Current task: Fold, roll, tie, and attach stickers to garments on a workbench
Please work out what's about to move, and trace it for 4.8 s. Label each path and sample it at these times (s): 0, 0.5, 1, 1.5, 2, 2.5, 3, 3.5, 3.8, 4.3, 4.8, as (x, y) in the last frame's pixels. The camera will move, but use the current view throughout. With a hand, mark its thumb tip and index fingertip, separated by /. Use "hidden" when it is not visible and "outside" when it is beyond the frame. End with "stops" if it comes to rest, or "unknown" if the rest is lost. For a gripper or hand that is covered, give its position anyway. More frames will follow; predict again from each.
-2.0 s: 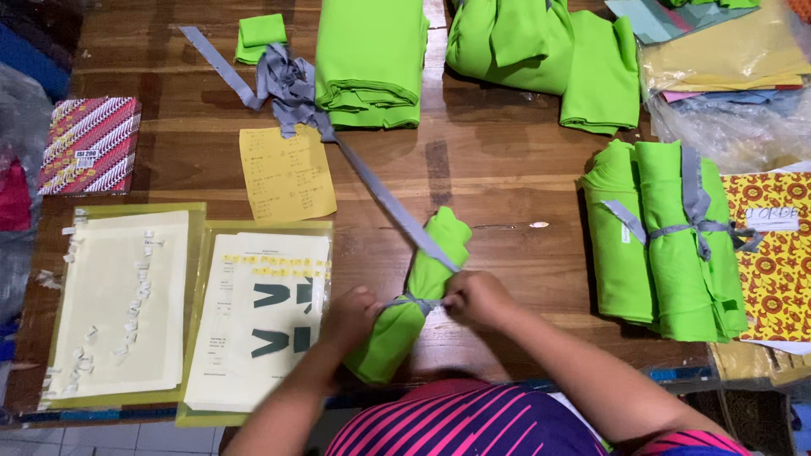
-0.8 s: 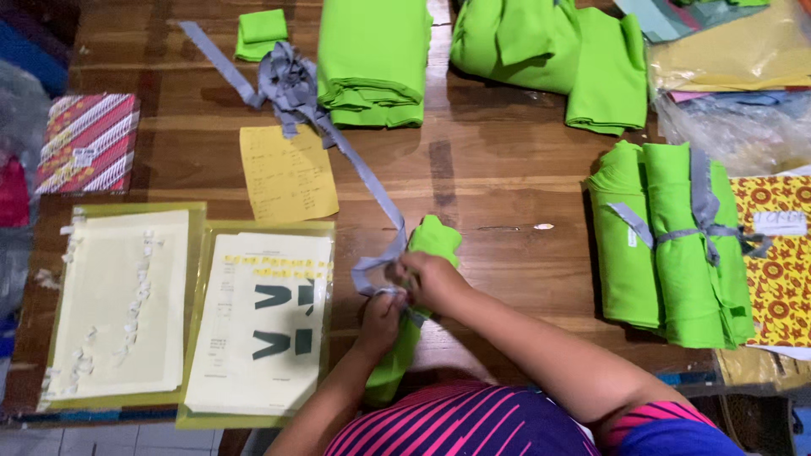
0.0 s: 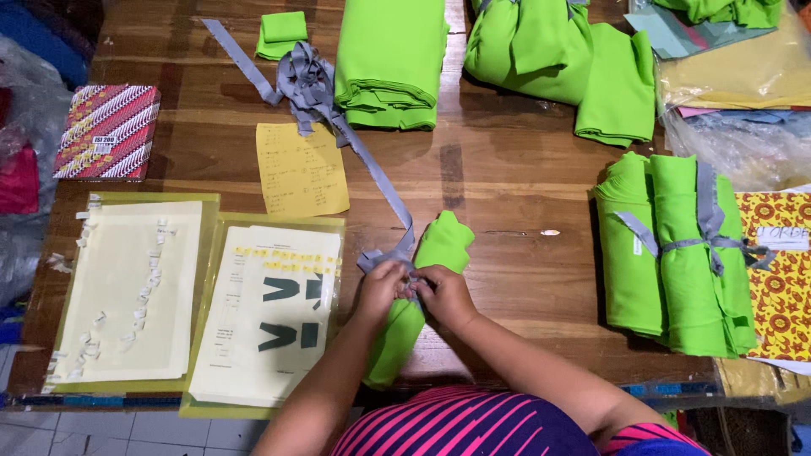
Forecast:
rolled green fabric bundle: (416, 301) (416, 284) (422, 284) (428, 288) (452, 290) (578, 277) (475, 307) (635, 259) (717, 260) (750, 231) (722, 234)
grey fabric tie strip: (395, 260) (407, 270) (418, 274) (420, 282) (445, 280) (573, 265) (505, 316) (648, 256) (742, 261) (766, 238) (732, 251)
left hand: (403, 272)/(408, 267) (404, 290)/(404, 268) (431, 302)/(434, 285) (411, 321)/(417, 307) (426, 300)/(431, 273) (404, 246)/(414, 244) (456, 181)/(457, 189) (554, 242)/(555, 244) (630, 256)/(623, 254) (520, 301)/(529, 295) (387, 252)/(370, 229)
right hand: (415, 285)/(411, 276) (418, 290)/(414, 288) (429, 296)/(427, 298) (445, 274)/(447, 272) (447, 302)/(459, 293) (576, 295)/(581, 275) (508, 328)/(490, 303) (621, 284)/(601, 265) (705, 302)/(700, 249) (733, 260)/(758, 231) (720, 251)/(727, 245)

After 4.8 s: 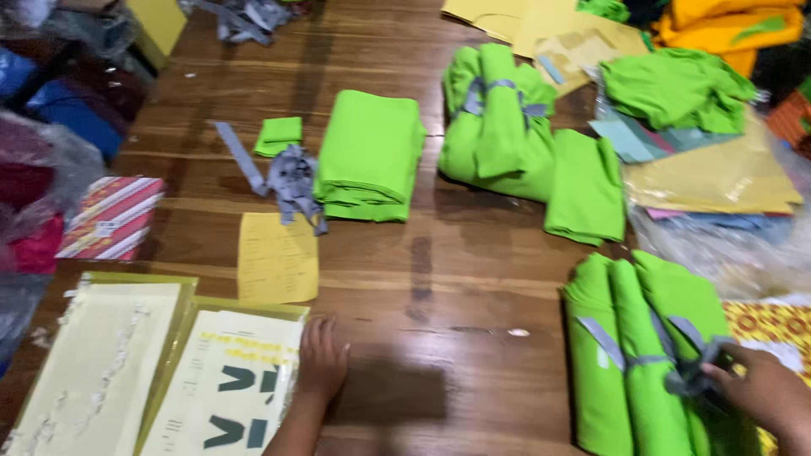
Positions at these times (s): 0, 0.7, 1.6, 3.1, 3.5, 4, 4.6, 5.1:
rolled green fabric bundle: (694, 348) (691, 364) stops
folded green garment pieces: (369, 149) (370, 152) (444, 304) (437, 342) stops
left hand: (351, 344)/(335, 320) (355, 347)/(335, 323) (352, 343)/(335, 318) (404, 342)/(400, 328) (444, 399)/(450, 360) (446, 374)/(445, 346) (390, 307)/(400, 307) (421, 316)/(406, 320)
right hand: (699, 365)/(708, 357) (315, 200)/(307, 152) (492, 316)/(492, 306) (459, 397)/(458, 385) (481, 355)/(507, 358) (472, 371)/(478, 341) (508, 372)/(533, 356) (436, 344)/(439, 341)

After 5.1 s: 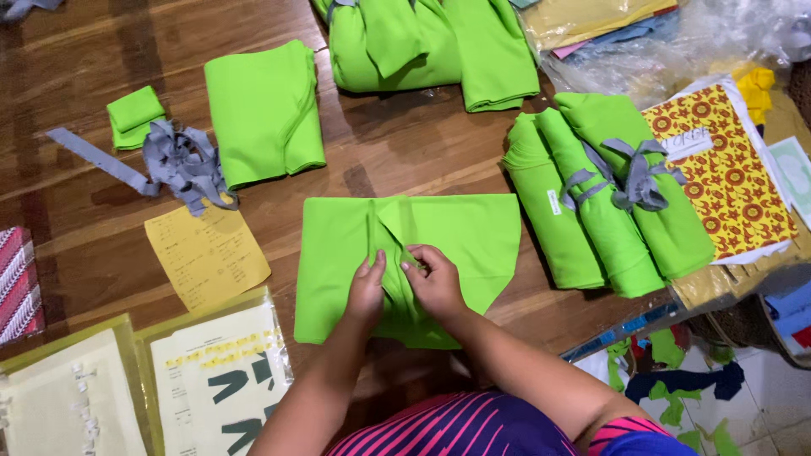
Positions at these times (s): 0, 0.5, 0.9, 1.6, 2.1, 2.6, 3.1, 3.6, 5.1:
folded green garment pieces: (405, 266) (406, 267) (404, 266) (407, 268) (417, 265) (423, 290) (412, 283) (409, 282) (401, 293)
left hand: (383, 246)/(370, 257) (398, 260)/(403, 261) (419, 257)/(416, 259) (396, 207)/(398, 204) (334, 261)/(300, 238) (392, 362)/(341, 341) (323, 391)/(273, 389) (322, 396)/(273, 390) (382, 301)/(373, 283)
right hand: (408, 265)/(409, 262) (416, 268)/(429, 242) (425, 267)/(432, 247) (468, 249)/(483, 237) (486, 257)/(506, 248) (398, 273)/(402, 234) (348, 346)/(331, 308) (468, 258)/(476, 244) (382, 288)/(385, 276)

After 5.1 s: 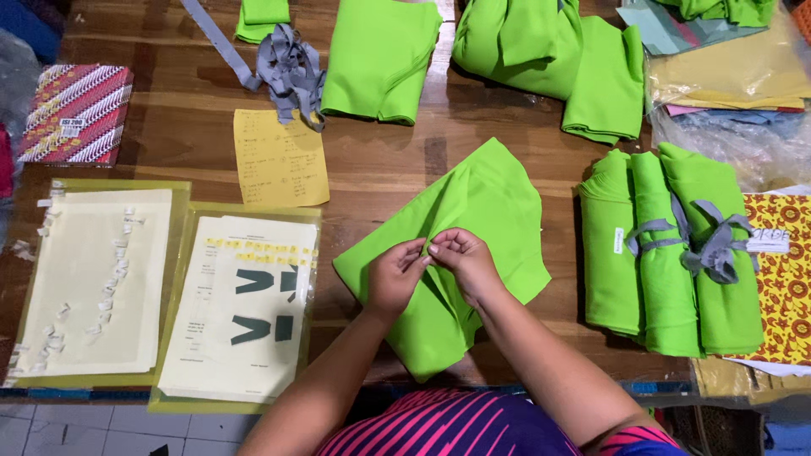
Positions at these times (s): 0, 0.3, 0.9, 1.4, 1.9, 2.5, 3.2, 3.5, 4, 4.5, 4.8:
left hand: (427, 259)/(425, 240) (423, 245)/(428, 244) (431, 241)/(432, 243) (380, 244)/(375, 245) (428, 292)/(415, 248) (416, 307)/(402, 263) (416, 303)/(401, 254) (414, 306)/(411, 261) (411, 310)/(407, 264) (403, 301)/(384, 267) (409, 297)/(390, 273)
right hand: (429, 249)/(435, 240) (434, 250)/(438, 244) (444, 245)/(444, 232) (532, 248)/(530, 243) (472, 231)/(486, 206) (327, 250)/(319, 244) (307, 246)/(306, 240) (422, 221)/(424, 219) (420, 214)/(421, 207) (311, 255)/(309, 256) (312, 252)/(312, 251)

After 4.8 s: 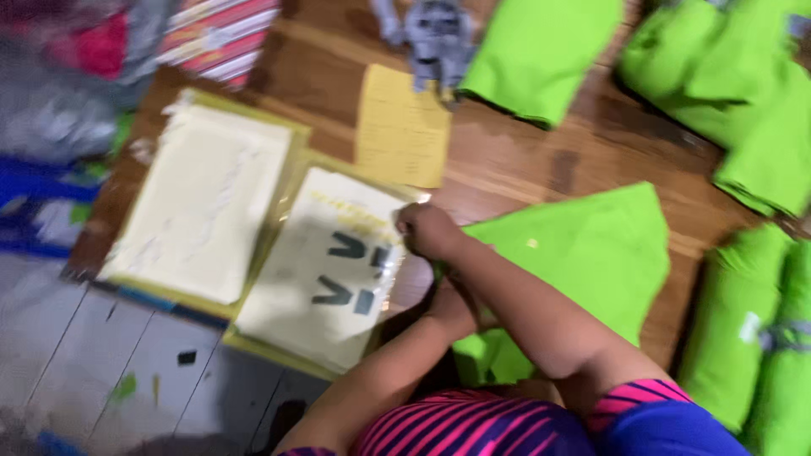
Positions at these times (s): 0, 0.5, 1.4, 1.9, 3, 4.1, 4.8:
folded green garment pieces: (564, 279) (564, 279) (576, 268) (589, 263) (569, 291) stops
left hand: (498, 309)/(479, 277) (553, 340)/(562, 304) (549, 343)/(567, 317) (525, 270)/(531, 272) (483, 275)/(476, 272) (499, 275)/(498, 270) (489, 287)/(497, 288)
right hand: (404, 230)/(405, 230) (579, 266)/(581, 266) (614, 305)/(650, 290) (563, 380)/(549, 384) (517, 319)/(520, 299) (519, 279)/(525, 275) (537, 292)/(523, 281)

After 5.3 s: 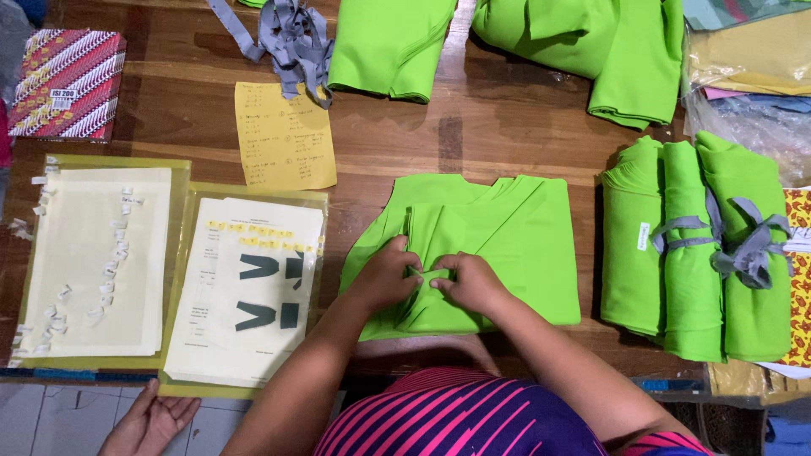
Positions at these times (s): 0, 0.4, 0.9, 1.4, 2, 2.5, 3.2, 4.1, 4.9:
left hand: (418, 279)/(418, 271) (417, 272)/(408, 273) (402, 256)/(418, 232) (407, 259)/(413, 217) (411, 269)/(417, 218) (422, 281)/(416, 217) (411, 283)/(414, 216) (392, 258)/(416, 225) (408, 244)/(419, 225)
right hand: (437, 282)/(434, 270) (462, 245)/(453, 235) (467, 265)/(467, 260) (475, 302)/(462, 301) (484, 303)/(479, 302) (507, 278)/(496, 271) (540, 255)/(542, 244) (437, 284)/(429, 275) (512, 167)/(510, 155)

